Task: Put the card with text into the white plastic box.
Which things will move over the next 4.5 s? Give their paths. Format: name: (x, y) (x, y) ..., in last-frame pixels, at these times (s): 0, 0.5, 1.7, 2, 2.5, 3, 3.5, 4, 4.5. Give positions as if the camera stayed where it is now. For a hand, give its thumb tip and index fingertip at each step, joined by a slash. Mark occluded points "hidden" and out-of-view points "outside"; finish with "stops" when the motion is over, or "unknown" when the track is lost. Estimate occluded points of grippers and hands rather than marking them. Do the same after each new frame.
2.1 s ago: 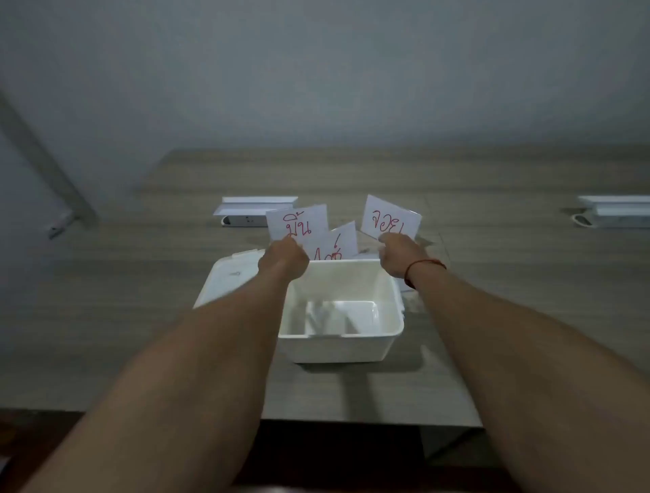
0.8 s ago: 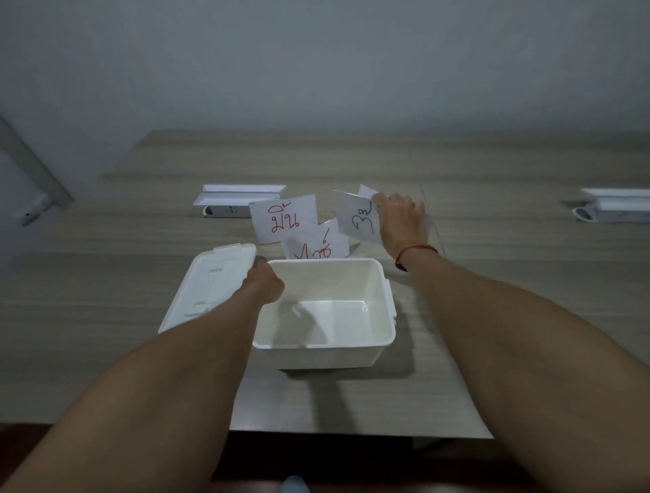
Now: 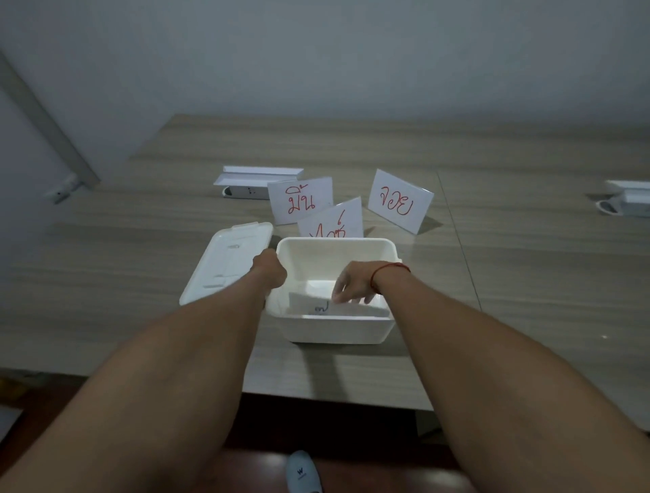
white card with blue text: (327, 306) (336, 317) stops
white card with red text ไอซ์: (333, 224) (333, 224) (333, 198) (337, 258) (341, 290) (341, 290) (341, 290) (341, 290) hidden
white card with red text มิ้น: (301, 199) (301, 199) (301, 199) (301, 199) (301, 199) (301, 199) (317, 193) (326, 157) (346, 243)
white plastic box: (333, 290) (334, 288) (339, 284) (343, 292) (342, 284) (334, 256) (334, 235) stops
left hand: (277, 269)/(273, 261) (287, 222)/(284, 221) (327, 168)/(306, 173) (338, 231)/(318, 227) (322, 246)/(307, 263) (302, 188)/(296, 187) (303, 185)/(303, 187) (323, 128)/(322, 134) (342, 221)/(336, 226)
right hand: (335, 301)/(336, 300) (351, 246)/(354, 231) (387, 245)/(374, 239) (391, 242)/(383, 237) (372, 242)/(371, 235) (347, 215)/(345, 214) (338, 199)/(344, 197) (385, 211)/(375, 191) (391, 217)/(390, 195)

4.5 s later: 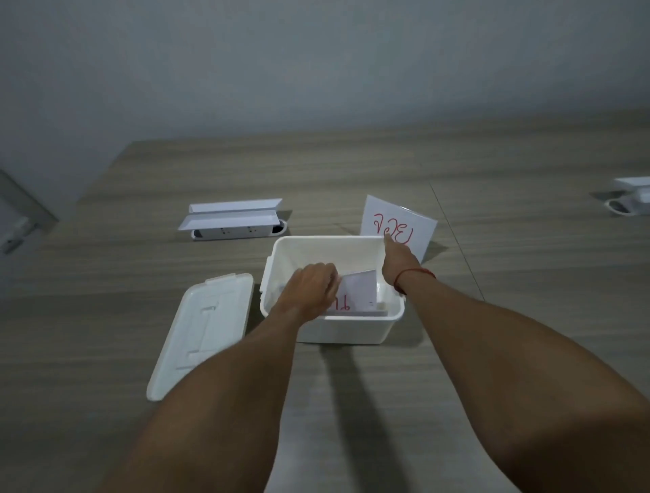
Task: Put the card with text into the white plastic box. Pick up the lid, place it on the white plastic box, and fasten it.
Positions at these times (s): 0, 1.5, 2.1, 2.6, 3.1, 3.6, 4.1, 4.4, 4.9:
white card with red text มิ้น: (343, 294) (333, 309) hidden hidden hidden hidden hidden hidden hidden
white card with red text จอย: (397, 228) (385, 183) (343, 280) (336, 313) (317, 314) stops
white plastic lid: (203, 333) (203, 333) (203, 333) (203, 333) (203, 333) (203, 333) (172, 344) (182, 341) outside
white plastic box: (333, 288) (340, 287) (343, 301) (341, 294) (340, 294) (332, 304) stops
left hand: (336, 274)/(330, 279) (282, 260)/(276, 256) (274, 273)/(283, 270) (275, 275)/(281, 270) (277, 267)/(272, 266) (169, 293)/(165, 310) (161, 326)/(156, 338) (170, 312)/(168, 330) outside/(53, 172)
right hand: (393, 260)/(389, 231) (410, 174)/(410, 171) (349, 244)/(360, 253) (342, 285)/(359, 300) (378, 274)/(411, 254) (255, 266)/(275, 254) (223, 314)/(244, 305) (240, 320)/(255, 317) (161, 126)/(151, 143)

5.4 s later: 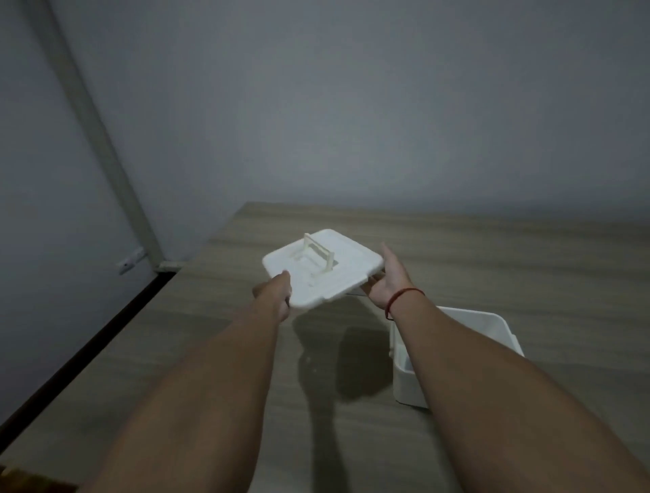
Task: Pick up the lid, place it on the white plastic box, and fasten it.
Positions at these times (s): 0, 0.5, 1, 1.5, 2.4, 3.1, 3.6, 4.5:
white plastic lid: (322, 267) (367, 285) (446, 314) (453, 329) (446, 342) (448, 341) (444, 334) (443, 302)
white plastic box: (452, 353) (452, 353) (452, 353) (452, 353) (452, 353) (463, 380) (458, 367) (456, 335)
left hand: (294, 275)/(291, 281) (321, 264)/(300, 278) (390, 293)/(373, 305) (406, 308)/(389, 320) (403, 323)/(386, 341) (399, 322)/(394, 332) (395, 316)/(393, 327) (406, 315)/(393, 321)
right hand: (375, 243)/(357, 250) (417, 264)/(421, 280) (509, 294)/(522, 311) (518, 323)/(520, 330) (506, 335)/(517, 346) (507, 334)/(519, 355) (508, 325)/(506, 336) (501, 326)/(502, 329)

